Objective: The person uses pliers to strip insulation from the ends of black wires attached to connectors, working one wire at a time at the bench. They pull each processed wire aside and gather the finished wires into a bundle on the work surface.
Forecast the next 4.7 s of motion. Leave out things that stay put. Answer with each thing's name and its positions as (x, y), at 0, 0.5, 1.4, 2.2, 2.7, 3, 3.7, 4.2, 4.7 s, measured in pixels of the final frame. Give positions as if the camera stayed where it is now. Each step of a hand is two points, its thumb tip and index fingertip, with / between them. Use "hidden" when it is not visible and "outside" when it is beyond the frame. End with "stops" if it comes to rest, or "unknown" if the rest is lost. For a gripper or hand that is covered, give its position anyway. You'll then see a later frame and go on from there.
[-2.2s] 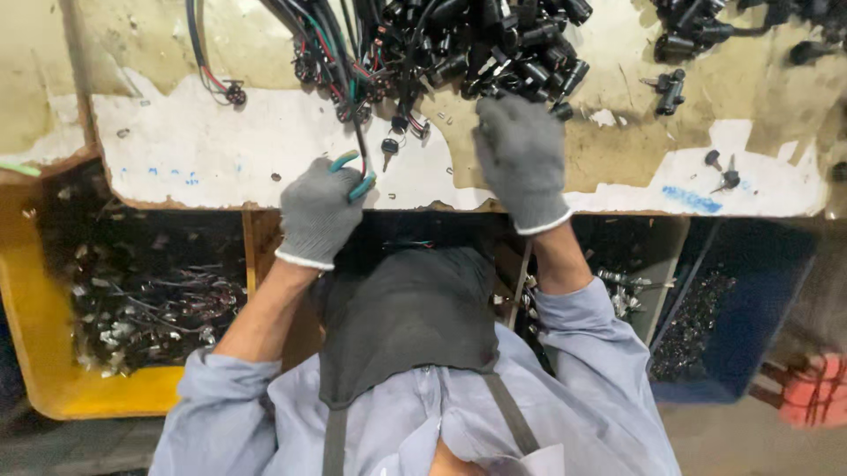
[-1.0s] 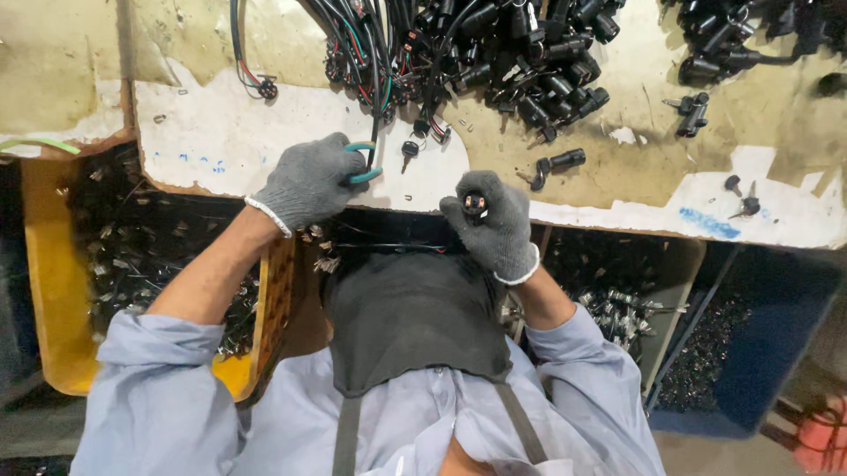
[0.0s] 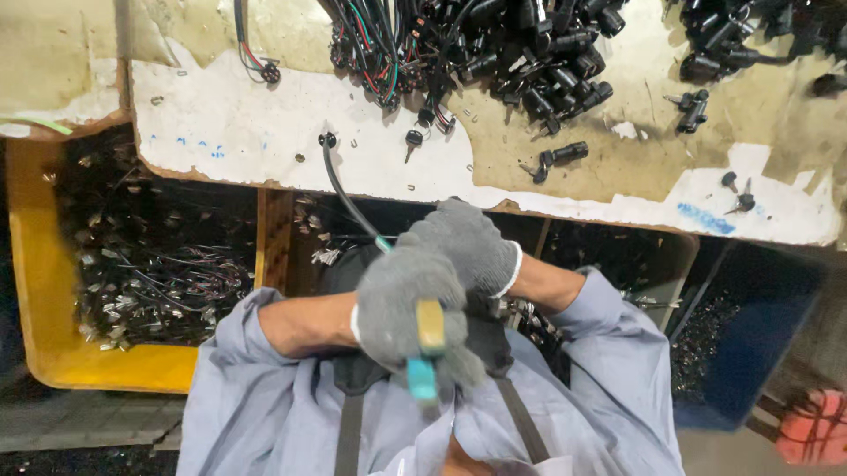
teal-handled pliers: (426, 350) (465, 107) (355, 166) (432, 207) (423, 371) (428, 49) (364, 154) (364, 140) (407, 180)
black cable with connector: hidden hidden (427, 125) (488, 157) (405, 218) hidden hidden hidden hidden
black cable with connector: hidden hidden hidden hidden hidden hidden (376, 96) (370, 90) (431, 129)
black ignition lock cylinder: (568, 153) (568, 153) (546, 174) (466, 231) hidden hidden hidden hidden hidden
black ignition lock cylinder: hidden hidden hidden hidden hidden hidden (462, 108) (474, 198) (451, 224)
left hand: (438, 342)/(439, 324) (469, 121)/(457, 122) (333, 174)/(370, 164) (449, 224)/(467, 192) (442, 376)/(462, 355) (445, 81)/(415, 72) (373, 162)/(374, 154) (371, 162)/(380, 139) (440, 217)/(450, 187)
right hand: (413, 275)/(413, 253) (402, 269)/(413, 243) (514, 178)/(538, 157) (425, 256)/(431, 204) (421, 284)/(430, 263) (402, 258)/(416, 226) (452, 119)/(471, 103) (451, 191)/(464, 177) (426, 263)/(431, 191)

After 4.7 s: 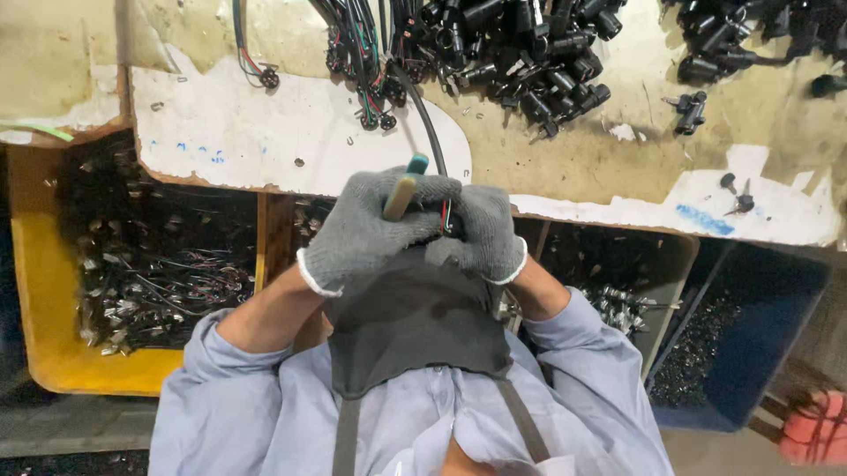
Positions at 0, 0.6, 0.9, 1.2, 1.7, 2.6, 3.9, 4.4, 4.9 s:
teal-handled pliers: (406, 184) (342, 243) (440, 310) (368, 109) (373, 158) (392, 161) (338, 239) (383, 97) (342, 129)
black cable with connector: (430, 132) (402, 161) (316, 220) (373, 249) hidden hidden hidden hidden hidden
black cable with connector: hidden hidden hidden (387, 54) (379, 92) (413, 100) (404, 157) (368, 245) (364, 237)
black ignition lock cylinder: hidden hidden hidden hidden (502, 78) (468, 202) hidden hidden hidden
left hand: (439, 220)/(449, 191) (389, 278)/(400, 281) (436, 300)/(433, 278) (382, 123)/(370, 100) (372, 165)/(367, 154) (400, 172)/(412, 148) (402, 284)/(420, 285) (410, 113)/(385, 114) (356, 146)/(348, 128)
right hand: (425, 266)/(430, 194) (418, 264)/(405, 228) (407, 291)/(404, 248) (421, 101)/(431, 53) (466, 63)/(483, 62) (436, 203)/(462, 191) (417, 258)/(397, 213) (414, 252)/(410, 231) (471, 103)/(492, 82)

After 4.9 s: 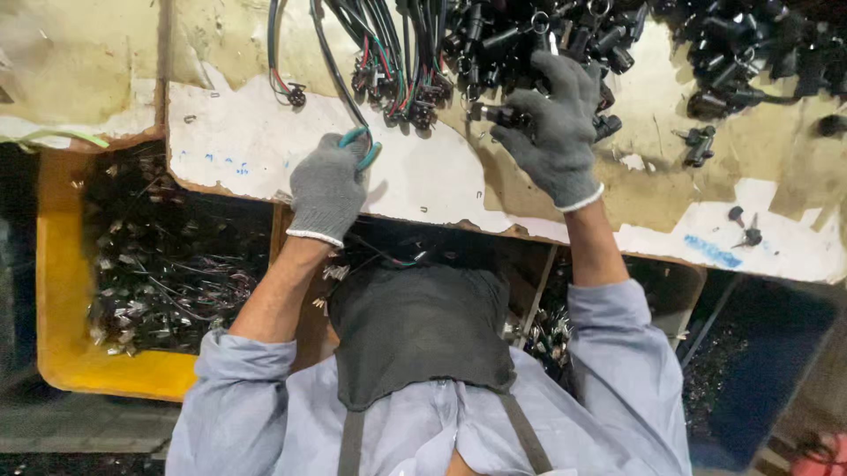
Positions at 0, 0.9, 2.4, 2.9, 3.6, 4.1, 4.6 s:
teal-handled pliers: (360, 147) (413, 212) (401, 150) (420, 193) (406, 197) (433, 433) (380, 155)
black cable with connector: (336, 79) (441, 165) hidden hidden hidden hidden hidden
black cable with connector: hidden hidden (454, 117) (444, 176) (451, 182) (378, 245) (377, 273)
black ignition lock cylinder: (506, 116) (453, 248) hidden hidden hidden hidden hidden
black ignition lock cylinder: hidden hidden (469, 220) (451, 250) (452, 246) hidden hidden
left hand: (373, 163)/(366, 146) (442, 235)/(448, 203) (427, 174)/(406, 174) (444, 235)/(432, 224) (432, 229)/(422, 218) (462, 384)/(458, 367) (398, 172)/(390, 168)
right hand: (487, 128)/(507, 109) (431, 287)/(420, 220) (435, 221)/(466, 210) (430, 294)/(435, 231) (429, 271)/(443, 232) (426, 307)/(415, 284) (471, 165)/(485, 144)

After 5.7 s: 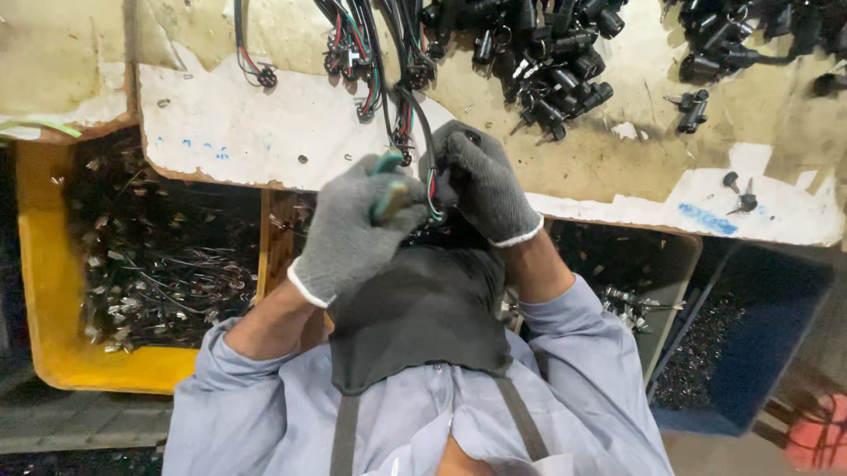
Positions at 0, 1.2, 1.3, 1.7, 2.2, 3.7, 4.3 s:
teal-handled pliers: (389, 184) (311, 150) (320, 162) (326, 148) (355, 174) (358, 281) (286, 144)
black cable with connector: (426, 132) (360, 234) (360, 234) (360, 234) hidden hidden hidden
black cable with connector: hidden hidden hidden (370, 88) (381, 102) (371, 174) (352, 237)
black ignition lock cylinder: hidden hidden (813, 123) (454, 162) (476, 187) hidden hidden
left hand: (415, 208)/(415, 190) (334, 148)/(327, 129) (344, 154)/(333, 137) (355, 161)/(335, 154) (368, 183)/(363, 169) (407, 325)/(417, 315) (310, 155)/(307, 142)

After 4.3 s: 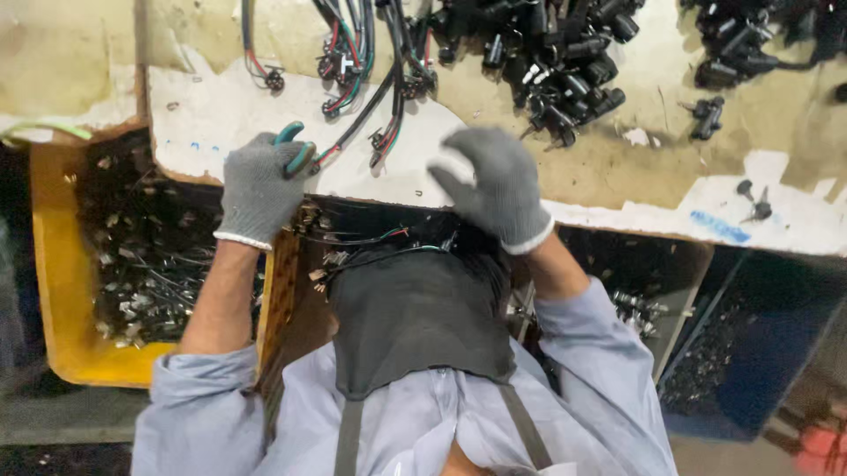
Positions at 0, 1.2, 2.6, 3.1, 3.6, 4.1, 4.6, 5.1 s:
teal-handled pliers: (294, 147) (369, 184) (398, 167) (401, 160) (430, 191) (427, 371) (371, 135) (375, 136)
black cable with connector: (371, 106) (418, 151) hidden hidden hidden hidden hidden hidden
black cable with connector: hidden hidden (417, 101) (413, 95) (457, 129) (406, 199) (368, 252) (368, 252)
black ignition lock cylinder: hidden hidden hidden (498, 162) (464, 217) hidden hidden hidden
left hand: (317, 158)/(315, 145) (407, 226)/(416, 176) (402, 177)/(403, 165) (414, 177)/(415, 157) (447, 207)/(471, 174) (470, 338)/(460, 322) (391, 155)/(383, 136) (393, 161)/(380, 140)
right hand: (431, 168)/(448, 144) (424, 251)/(438, 208) (434, 25)/(428, 10) (467, 144)/(492, 132) (430, 252)/(438, 196) (412, 273)/(415, 255) (442, 179)/(457, 151) (522, 80)/(544, 62)

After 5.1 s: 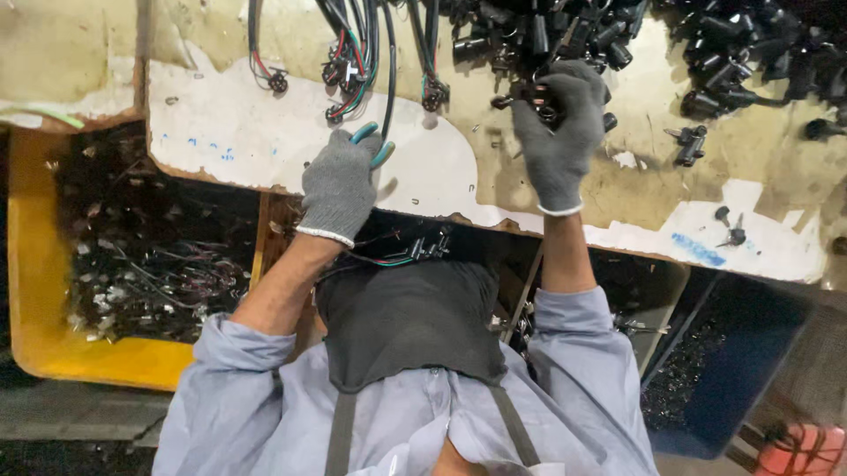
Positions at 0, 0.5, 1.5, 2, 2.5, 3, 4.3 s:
teal-handled pliers: (373, 143) (375, 179) (435, 99) (361, 149) (367, 133) (399, 185) (367, 145)
black cable with connector: (392, 79) (441, 163) hidden hidden hidden hidden hidden
black cable with connector: hidden hidden hidden (378, 90) (386, 80) (446, 148) (356, 249)
black cable with connector: hidden hidden hidden (430, 39) (430, 39) (430, 39) (409, 106)
black ignition lock cylinder: (532, 95) (445, 227) hidden hidden hidden hidden hidden
black ignition lock cylinder: hidden hidden hidden hidden (518, 159) (448, 232) hidden
left hand: (389, 169)/(377, 147) (411, 227)/(420, 194) (455, 117)/(440, 97) (377, 169)/(362, 161) (382, 165)/(363, 156) (435, 227)/(427, 209) (380, 173)/(366, 162)
right hand: (521, 100)/(542, 84) (423, 267)/(434, 202) (406, 298)/(415, 261) (471, 48)/(465, 28) (493, 137)/(509, 138) (416, 269)/(430, 214) (496, 90)/(527, 81)

